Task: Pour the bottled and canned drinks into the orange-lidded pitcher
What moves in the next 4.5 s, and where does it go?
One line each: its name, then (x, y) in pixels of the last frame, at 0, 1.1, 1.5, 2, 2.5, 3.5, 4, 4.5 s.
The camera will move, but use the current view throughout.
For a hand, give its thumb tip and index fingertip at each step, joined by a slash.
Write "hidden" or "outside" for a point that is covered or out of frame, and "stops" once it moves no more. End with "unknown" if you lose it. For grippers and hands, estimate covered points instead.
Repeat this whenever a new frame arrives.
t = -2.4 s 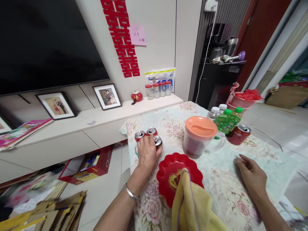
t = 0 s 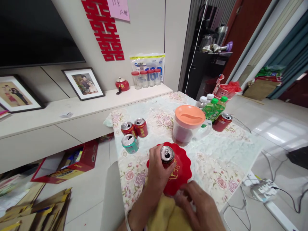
dark red drink can: (167, 157) (163, 152) (165, 150) (166, 151) stops
clear pitcher with orange lid: (187, 126) (187, 126) (190, 128) (197, 141) (190, 152) (181, 154) hidden hidden
left hand: (170, 161)/(164, 145) (166, 154)/(157, 142) (168, 156)/(159, 142) (169, 156)/(160, 143) stops
right hand: (177, 198)/(176, 196) (206, 124)/(203, 124) (215, 121)/(212, 129) (226, 127)/(238, 142) (209, 136)/(224, 146) (198, 138)/(211, 141) unknown

